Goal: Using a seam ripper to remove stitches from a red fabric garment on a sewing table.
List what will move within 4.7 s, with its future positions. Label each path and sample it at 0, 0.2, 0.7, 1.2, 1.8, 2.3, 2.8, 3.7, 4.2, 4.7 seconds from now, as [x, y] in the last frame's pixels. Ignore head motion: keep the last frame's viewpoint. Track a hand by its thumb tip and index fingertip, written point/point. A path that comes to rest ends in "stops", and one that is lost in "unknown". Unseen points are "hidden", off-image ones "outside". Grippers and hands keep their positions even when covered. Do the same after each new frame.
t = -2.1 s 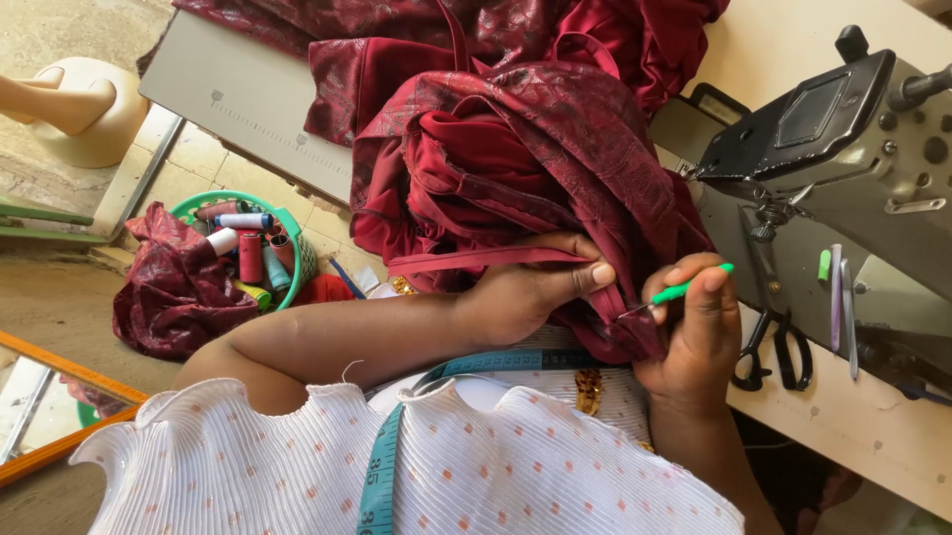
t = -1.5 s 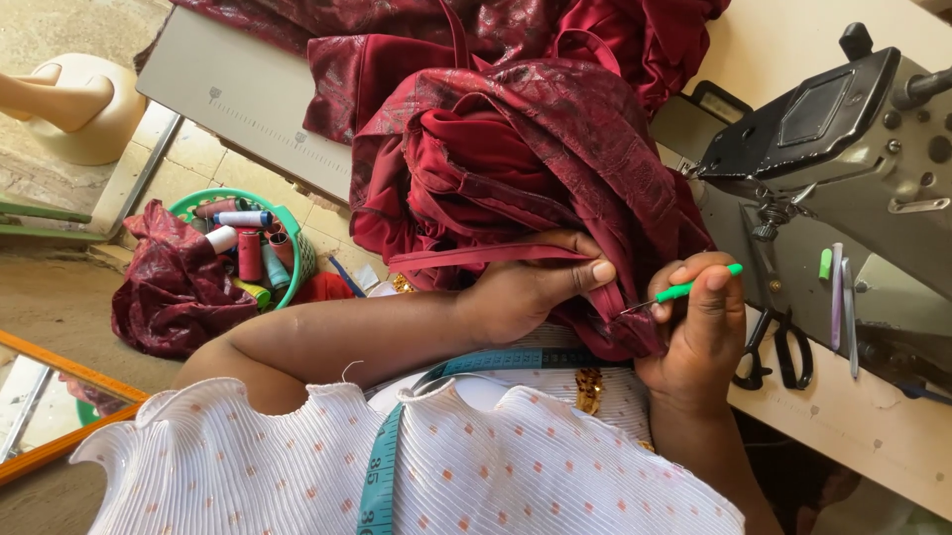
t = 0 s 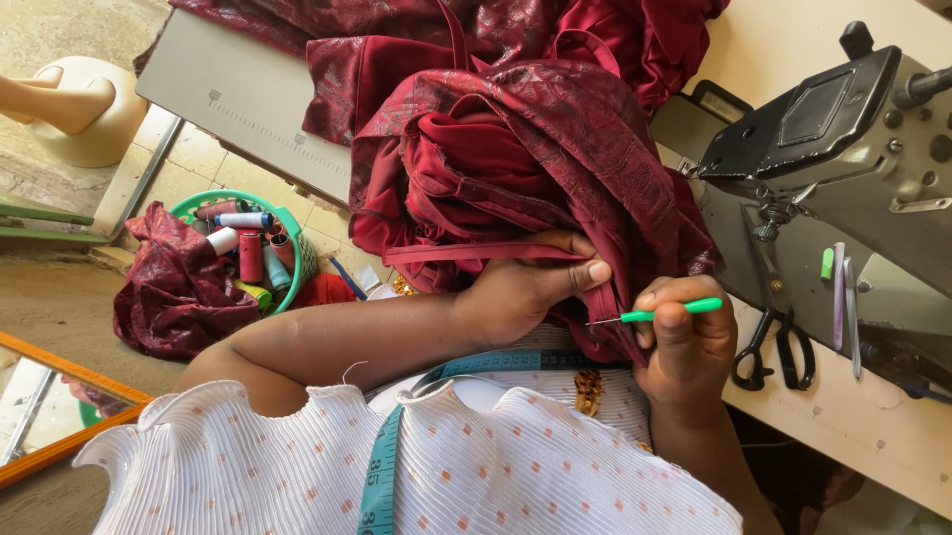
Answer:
green seam ripper: [657, 314] [647, 316] [680, 301] [689, 311] [687, 307] [689, 305] [666, 310] [682, 307] [661, 311] [686, 314]
left hand: [612, 265]/[608, 261] [609, 262]/[604, 258] [643, 307]/[631, 301] [625, 292]/[622, 301] [616, 285]/[614, 294] [613, 284]/[614, 290] [613, 286]/[612, 295] [607, 274]/[613, 289] [607, 277]/[603, 284] [623, 274]/[619, 281]
right hand: [673, 305]/[652, 306] [653, 309]/[643, 311] [694, 303]/[668, 292] [721, 292]/[698, 298] [717, 290]/[700, 297] [720, 292]/[704, 296] [676, 294]/[674, 303] [701, 300]/[696, 303] [662, 300]/[662, 301] [713, 299]/[701, 303]

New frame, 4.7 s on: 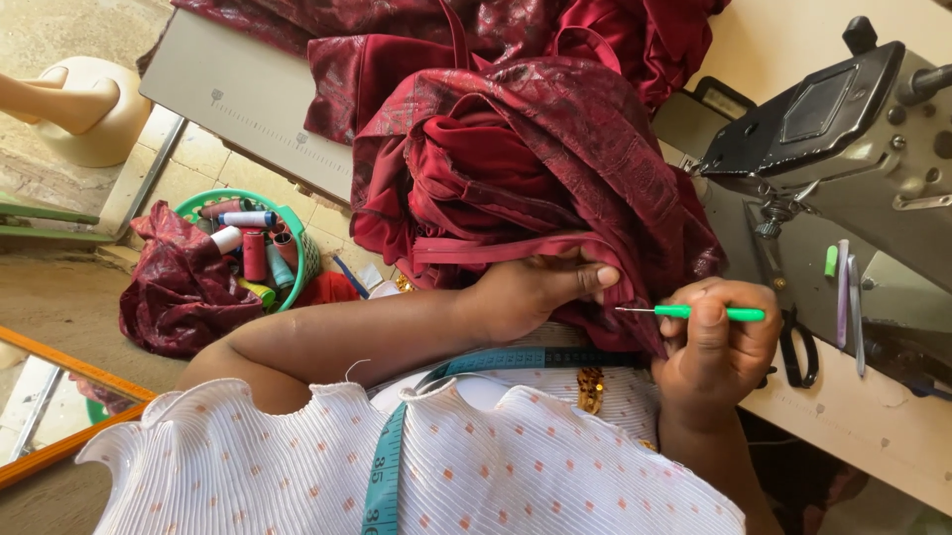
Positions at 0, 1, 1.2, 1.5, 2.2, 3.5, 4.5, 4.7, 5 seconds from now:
green seam ripper: [689, 312] [682, 320] [654, 318] [690, 317] [681, 311] [689, 312] [684, 314] [681, 312] [657, 310]
left hand: [626, 273]/[622, 279] [610, 279]/[610, 284] [616, 280]/[613, 280] [612, 275]/[613, 282] [607, 273]/[607, 280] [606, 266]/[607, 284] [606, 265]/[607, 280] [605, 263]/[612, 276] [608, 266]/[603, 269]
right hand: [716, 298]/[703, 301] [696, 314]/[694, 316] [662, 304]/[655, 310] [708, 311]/[705, 310] [698, 302]/[695, 304] [711, 306]/[699, 308] [704, 307]/[702, 308] [700, 305]/[698, 310] [675, 302]/[666, 304]

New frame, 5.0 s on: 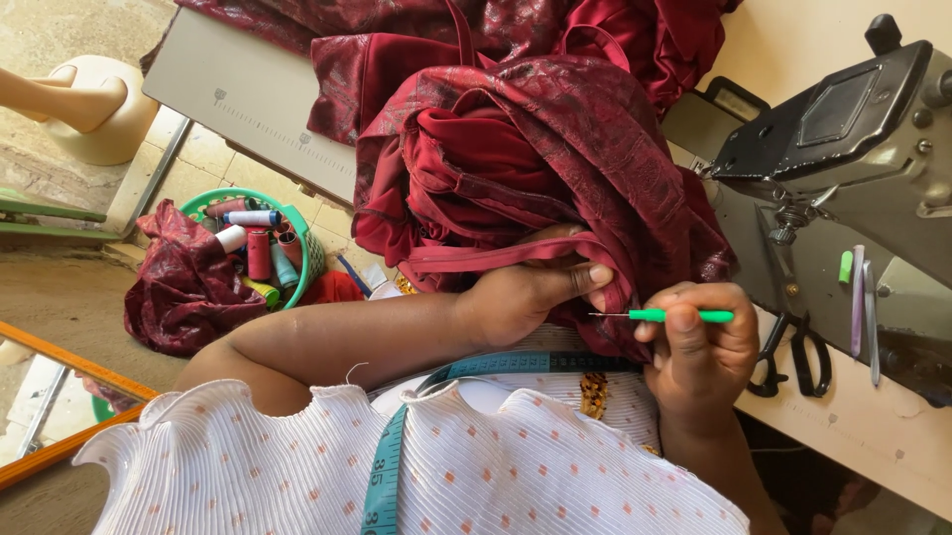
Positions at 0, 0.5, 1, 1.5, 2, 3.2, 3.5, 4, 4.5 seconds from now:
green seam ripper: [663, 315] [687, 324] [683, 321] [665, 320] [660, 330] [724, 343] [704, 331] [704, 333] [722, 331]
left hand: [612, 270]/[608, 272] [607, 267]/[612, 280] [606, 268]/[609, 278] [602, 271]/[596, 274] [605, 272]/[600, 270] [604, 265]/[613, 267] [605, 274]/[613, 276] [621, 294]/[618, 294] [619, 298]/[619, 286]
right hand: [682, 307]/[672, 309] [708, 314]/[704, 315] [699, 314]/[701, 316] [675, 321]/[668, 312] [662, 326]/[658, 319] [750, 334]/[729, 333] [628, 338]/[674, 291] [670, 321]/[649, 323] [758, 312]/[703, 302]

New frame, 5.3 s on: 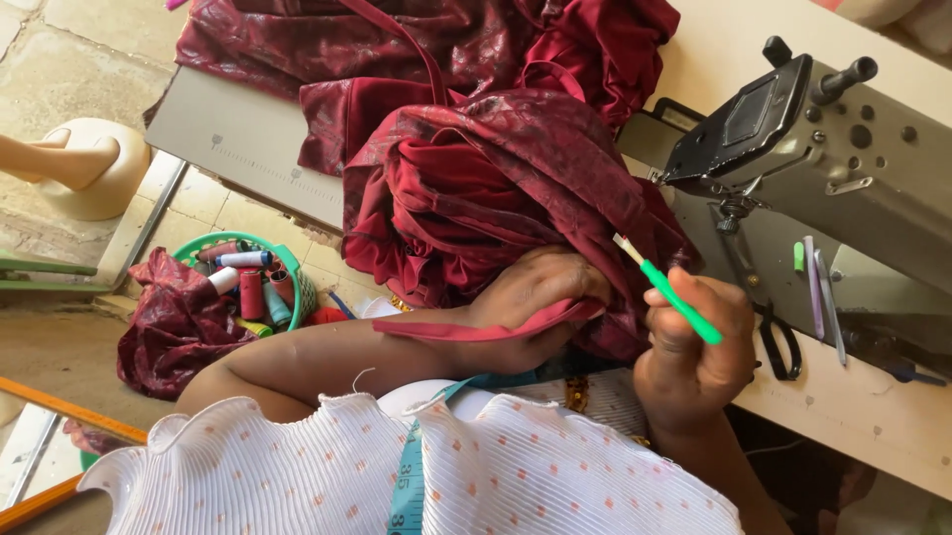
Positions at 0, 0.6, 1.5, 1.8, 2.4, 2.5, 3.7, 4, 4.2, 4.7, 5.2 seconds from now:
green seam ripper: [668, 291] [658, 287] [643, 282] [644, 283] [641, 284] [641, 284] [625, 292] [638, 279] stops
left hand: [591, 311]/[609, 304] [596, 303]/[590, 306] [594, 298]/[600, 286] [591, 296]/[596, 284] [592, 295]/[595, 282] [592, 295]/[595, 280] [586, 280]/[588, 273] [590, 281]/[592, 274] [590, 279]/[592, 275] [581, 268]/[585, 268] [580, 264]/[588, 271]
right hand: [674, 313]/[678, 269] [678, 266]/[665, 274] [674, 255]/[642, 271] [672, 256]/[643, 272] [664, 254]/[642, 272] [664, 254]/[642, 272] [648, 260]/[625, 281] [667, 254]/[639, 270] stops

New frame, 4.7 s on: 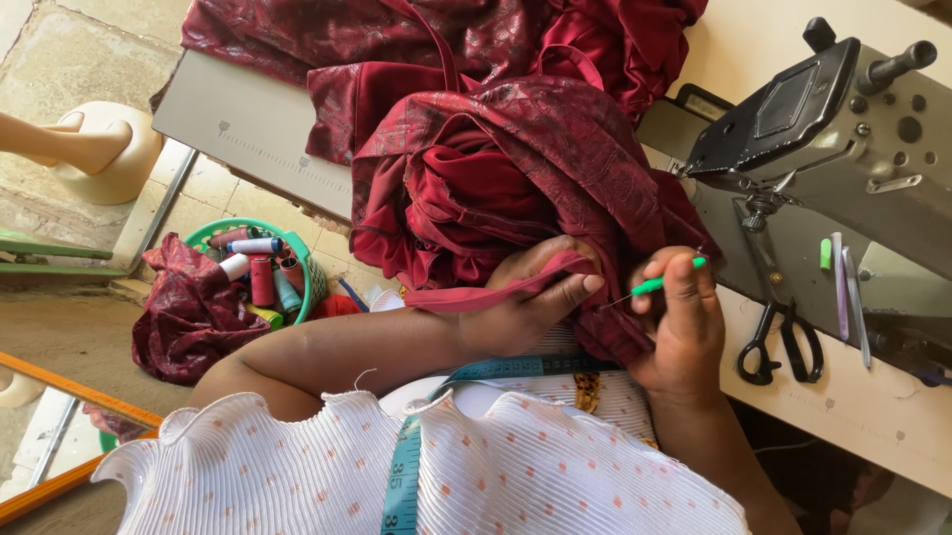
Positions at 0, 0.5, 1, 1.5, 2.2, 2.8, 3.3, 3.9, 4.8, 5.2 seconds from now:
green seam ripper: [654, 284] [657, 281] [643, 285] [658, 279] [652, 283] [644, 287] [659, 284] [651, 283] [612, 314] [723, 291]
left hand: [598, 267]/[602, 268] [598, 263]/[606, 271] [600, 267]/[606, 272] [595, 248]/[604, 256] [590, 248]/[599, 255] [599, 250]/[607, 257] [595, 245]/[603, 250] [591, 247]/[603, 252] [590, 264]/[589, 271] [599, 286]/[602, 283]
right hand: [687, 256]/[654, 272] [691, 256]/[658, 272] [672, 258]/[646, 276] [699, 253]/[659, 268] [692, 263]/[656, 274] [670, 266]/[643, 279] [695, 266]/[662, 277] [685, 261]/[653, 272] [623, 294]/[609, 307] [745, 286]/[723, 286]

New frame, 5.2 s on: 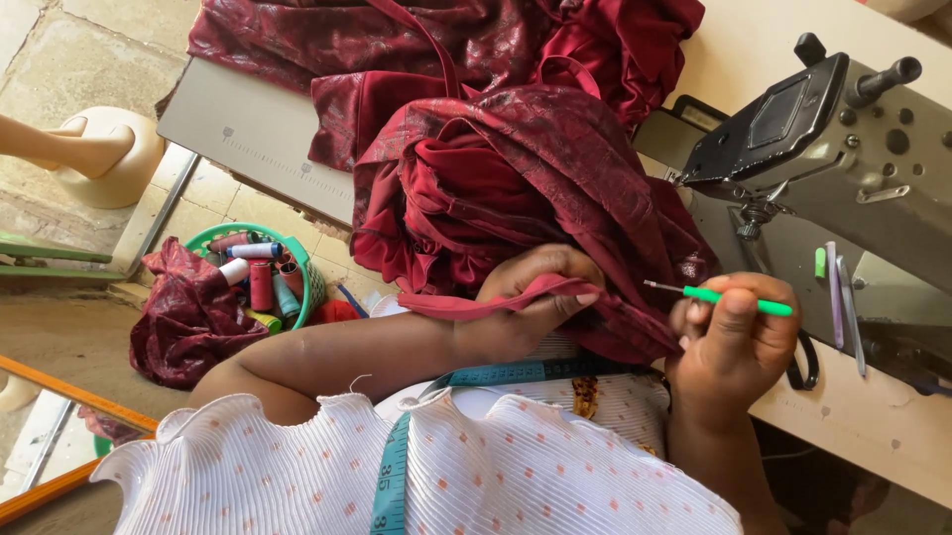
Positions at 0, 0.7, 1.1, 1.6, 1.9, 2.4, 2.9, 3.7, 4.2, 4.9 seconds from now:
green seam ripper: [717, 297] [664, 290] [664, 292] [667, 300] [673, 293] [659, 295] [662, 292] [640, 295] [637, 303] [636, 312]
left hand: [595, 292]/[598, 289] [605, 308]/[603, 303] [617, 320]/[623, 304] [608, 291]/[608, 284] [609, 296]/[610, 288] [609, 294]/[610, 285] [607, 296]/[608, 286] [607, 291]/[610, 283] [608, 296]/[608, 286] [607, 288]/[606, 278]
right hand: [737, 292]/[717, 292] [664, 299]/[658, 273] [672, 303]/[663, 278] [707, 290]/[668, 293] [702, 274]/[672, 282] [683, 273]/[660, 286] [690, 269]/[665, 284] [656, 275]/[635, 292] [646, 286]/[630, 294] [641, 311]/[626, 304]

